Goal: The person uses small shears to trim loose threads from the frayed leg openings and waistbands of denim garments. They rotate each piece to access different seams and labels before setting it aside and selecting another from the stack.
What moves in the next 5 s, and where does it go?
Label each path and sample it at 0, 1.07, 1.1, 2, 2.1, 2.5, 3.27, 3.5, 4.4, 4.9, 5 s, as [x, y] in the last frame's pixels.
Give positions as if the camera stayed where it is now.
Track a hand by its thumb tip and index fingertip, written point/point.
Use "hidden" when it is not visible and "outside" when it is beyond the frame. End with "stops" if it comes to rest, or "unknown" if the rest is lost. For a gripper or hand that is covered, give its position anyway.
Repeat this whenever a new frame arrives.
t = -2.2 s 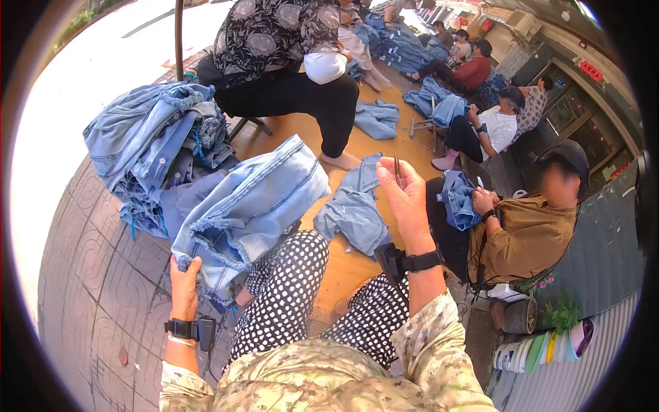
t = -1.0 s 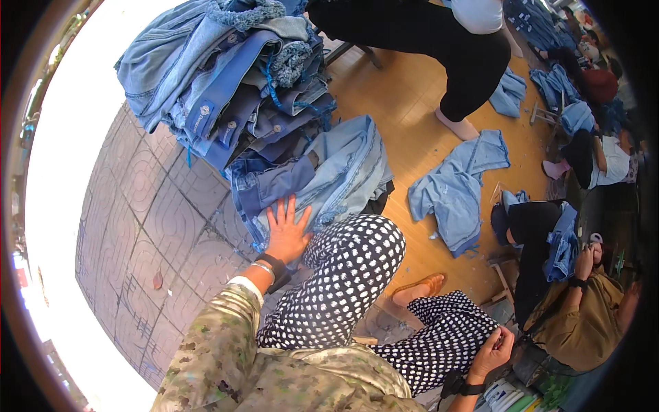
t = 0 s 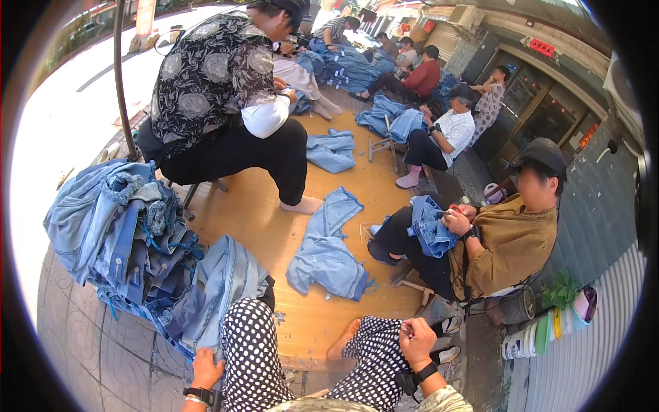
small red-handled thread shears: [408, 331] [427, 335] [432, 334] hidden hidden hidden hidden hidden hidden [458, 342] [454, 333]
left hand: [223, 364]/[212, 350] [195, 399]/[194, 397] [194, 404]/[193, 402] [217, 355]/[217, 344] [219, 349]/[218, 335] [234, 330]/[230, 302] [253, 328]/[236, 303] [269, 344]/[244, 321] [262, 351]/[248, 332] [249, 339]/[228, 328] [245, 341]/[226, 330]
right hand: [406, 326]/[408, 326] [425, 329]/[426, 328] [428, 328]/[429, 328] outside outside outside [373, 372]/[371, 375] [390, 374]/[388, 378] [412, 372]/[411, 374] [452, 338]/[448, 337] [447, 328]/[444, 326]

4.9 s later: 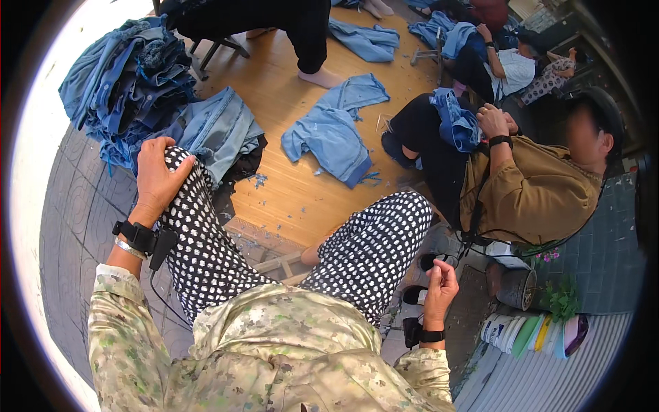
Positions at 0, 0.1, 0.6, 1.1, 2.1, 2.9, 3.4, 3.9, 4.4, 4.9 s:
light blue inside-out jeans: [332, 129] [332, 129] [332, 129] [332, 129] [327, 125] [344, 142] [276, 152] [267, 131] [257, 220] [243, 244]
small red-handled thread shears: [443, 276] [441, 256] [354, 185] [341, 202] hidden hidden hidden [431, 208] [418, 171] [367, 163]
left hand: [187, 161]/[172, 143] [183, 161]/[169, 145] [168, 171]/[154, 156] [155, 189]/[144, 170] [172, 174]/[162, 160] [326, 224]/[320, 157] [226, 80]/[239, 73] [158, 48]/[208, 32] [144, 220]/[155, 219] [156, 259]/[165, 253]
right hand: [438, 267]/[435, 263] [434, 243]/[432, 238] [349, 164]/[344, 165] [344, 183]/[341, 189] [349, 142]/[358, 141] [311, 185]/[317, 160] [392, 232]/[403, 206] [400, 183]/[417, 165] [396, 167]/[395, 174] [347, 155]/[350, 163]

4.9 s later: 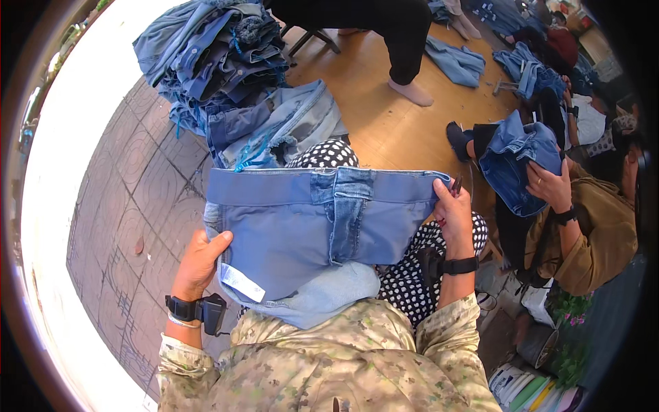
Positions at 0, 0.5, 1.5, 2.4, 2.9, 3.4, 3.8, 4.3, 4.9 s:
light blue inside-out jeans: [314, 237] [310, 233] [300, 214] [309, 200] [301, 200] [311, 193] [312, 190] [312, 191] [304, 209]
small red-handled thread shears: [454, 191] [460, 173] [327, 241] [293, 258] [341, 219] [353, 221] [347, 230] [340, 236] [342, 255]
left hand: [228, 234]/[238, 229] [226, 236]/[235, 230] [241, 238]/[212, 201] [246, 210]/[252, 231] [257, 236]/[253, 234] [306, 225]/[305, 218] [304, 219]/[307, 217] [301, 224]/[304, 219] [200, 249]/[202, 252]
right hand: [438, 179]/[438, 186] [438, 163]/[438, 170] [313, 239]/[308, 229] [274, 260]/[273, 241] [312, 215]/[306, 214] [319, 219]/[316, 215] [316, 217]/[321, 209] [305, 239]/[311, 226] [320, 240]/[318, 231]

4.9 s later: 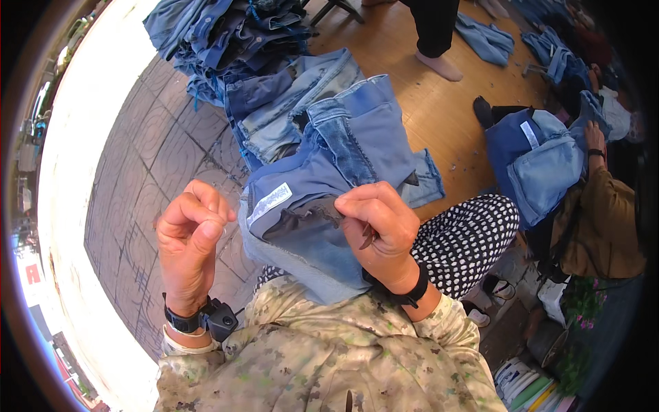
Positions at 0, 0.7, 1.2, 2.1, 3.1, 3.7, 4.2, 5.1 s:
light blue inside-out jeans: [327, 180] [332, 178] [331, 183] [330, 187] [357, 179] [357, 184] [357, 169] [368, 172]
small red-handled thread shears: [369, 233] [384, 235] [365, 250] [374, 239] [380, 230] [432, 198] [413, 185] [428, 192]
left hand: [206, 225]/[210, 228] [305, 233]/[314, 227] [311, 244]/[319, 230] [194, 211]/[204, 222] [334, 217]/[354, 184] [319, 224]/[341, 202] [349, 171]/[351, 145] [334, 141]/[344, 102]
right hand: [344, 215]/[343, 205] [351, 223]/[350, 213] [324, 241]/[329, 231] [345, 227]/[338, 222] [365, 225]/[360, 207] [415, 190]/[411, 184] [399, 170]/[396, 179] [409, 180]/[406, 181]

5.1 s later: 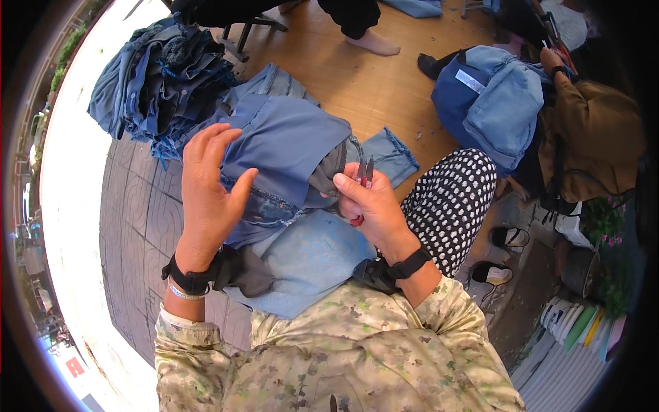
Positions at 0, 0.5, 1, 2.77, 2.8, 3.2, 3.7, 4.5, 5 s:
light blue inside-out jeans: [293, 185] [288, 163] [273, 155] [285, 187] [283, 185] [266, 191] [249, 199] [248, 207] [260, 206]
small red-handled thread shears: [364, 180] [365, 168] [339, 173] [323, 232] [326, 230] [361, 208] [282, 187] [257, 185] [362, 138]
left hand: [249, 171]/[238, 134] [299, 175]/[297, 173] [293, 171]/[294, 178] [221, 126]/[216, 118] [217, 127]/[214, 119] [214, 158]/[218, 153] [223, 218]/[226, 181] [233, 231]/[235, 192] [211, 210]/[221, 184]
right hand: [337, 177]/[339, 178] [329, 167]/[329, 158] [304, 176]/[307, 177] [310, 234]/[304, 226] [312, 233]/[307, 226] [341, 204]/[340, 203] [282, 203]/[278, 177] [255, 190]/[257, 173] [346, 141]/[347, 133]

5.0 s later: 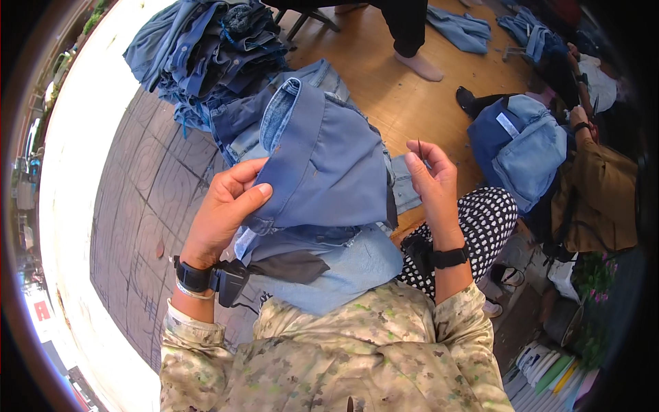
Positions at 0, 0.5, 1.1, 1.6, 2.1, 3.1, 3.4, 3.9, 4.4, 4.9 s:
light blue inside-out jeans: [319, 196] [320, 180] [322, 173] [355, 88] [322, 74] [319, 190] [320, 191] [320, 187] [321, 188] [276, 175]
small red-handled thread shears: [421, 157] [388, 157] [414, 181] [563, 93] [566, 211] [437, 246] [441, 250] [446, 249] [446, 241] [306, 194]
left hand: [268, 187]/[280, 163] [268, 113]/[268, 108] [263, 92]/[277, 84] outside [129, 165]/[131, 135] [270, 268]/[272, 262] [284, 290]/[285, 277] [250, 200]/[249, 187] [255, 182]/[255, 170] [277, 199]/[274, 185]
right hand: [408, 155]/[408, 148] [387, 166]/[380, 148] [398, 191]/[403, 186] [539, 79]/[532, 69] [537, 191]/[537, 180] [436, 245]/[425, 236] [438, 248]/[430, 242] [446, 250]/[436, 241] [445, 249]/[438, 236] [311, 205]/[296, 171]

